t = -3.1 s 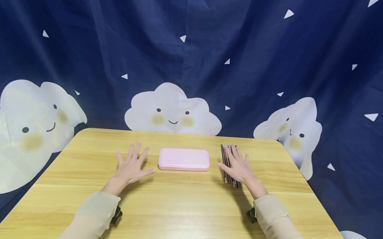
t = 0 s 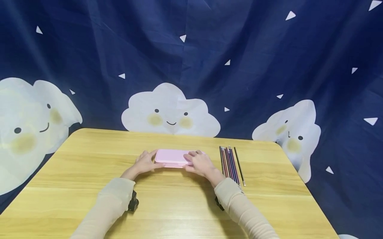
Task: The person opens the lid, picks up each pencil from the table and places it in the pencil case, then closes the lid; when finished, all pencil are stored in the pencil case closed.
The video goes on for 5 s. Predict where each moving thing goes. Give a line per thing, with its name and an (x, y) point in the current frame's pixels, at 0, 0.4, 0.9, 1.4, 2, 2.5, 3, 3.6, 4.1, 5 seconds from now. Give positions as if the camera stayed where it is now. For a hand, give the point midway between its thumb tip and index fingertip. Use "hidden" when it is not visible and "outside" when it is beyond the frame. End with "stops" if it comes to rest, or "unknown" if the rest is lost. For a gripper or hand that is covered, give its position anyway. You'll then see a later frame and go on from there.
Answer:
right hand: (183, 162) (182, 159) (183, 158) (184, 159) (184, 156) (184, 155) (194, 156) (200, 149) (205, 141) (202, 149)

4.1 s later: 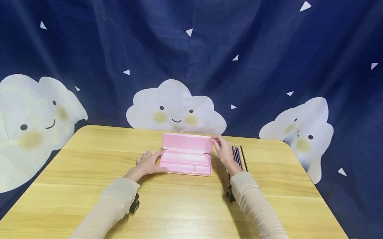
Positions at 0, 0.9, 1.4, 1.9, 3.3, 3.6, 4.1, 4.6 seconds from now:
right hand: (211, 139) (207, 148) (207, 148) (211, 148) (243, 158) (243, 160) (244, 161) (248, 161)

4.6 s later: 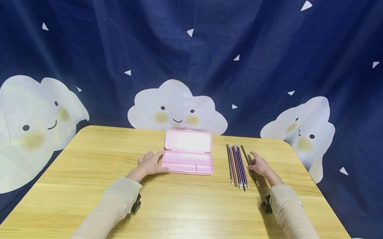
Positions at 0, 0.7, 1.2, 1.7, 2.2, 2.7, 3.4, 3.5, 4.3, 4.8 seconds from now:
black pencil: (250, 165) (240, 153) (224, 153) (208, 157) (194, 158) (188, 158) (186, 162) hidden hidden hidden
right hand: (249, 160) (239, 153) (224, 154) (207, 158) (194, 159) (189, 159) (186, 161) (186, 161) (190, 156) (200, 157)

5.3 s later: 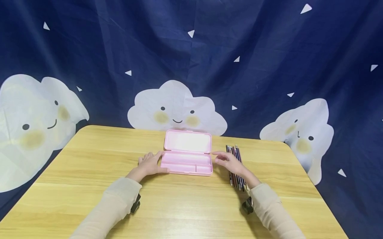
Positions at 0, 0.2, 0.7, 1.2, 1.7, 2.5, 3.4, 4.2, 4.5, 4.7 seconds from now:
red pencil: hidden hidden hidden (243, 168) (245, 168) (246, 168) (238, 156) (217, 152) (211, 154) (209, 155)
right hand: (213, 158) (218, 158) (231, 158) (240, 162) (244, 164) (245, 165) (237, 154) (217, 154) (210, 155) (207, 156)

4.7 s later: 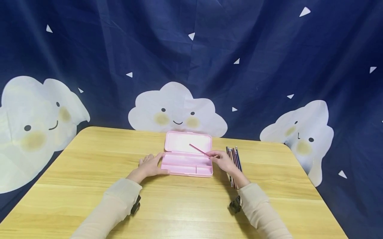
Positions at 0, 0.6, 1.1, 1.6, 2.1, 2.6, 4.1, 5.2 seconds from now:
red pencil: (209, 156) (199, 158) (193, 158) (188, 159) (187, 162) stops
right hand: (208, 157) (198, 159) (191, 158) (187, 160) (186, 162) (186, 162) (207, 161) (232, 161)

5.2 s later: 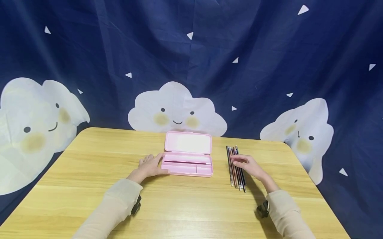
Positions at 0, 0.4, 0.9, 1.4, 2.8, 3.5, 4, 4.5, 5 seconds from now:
dark blue pencil: hidden (241, 166) (241, 166) (241, 166) (249, 165) (241, 152) (232, 151) (225, 152) (214, 154)
right hand: (232, 161) (238, 161) (241, 162) (240, 162) (247, 161) (240, 153) (230, 153) (223, 153) (211, 155)

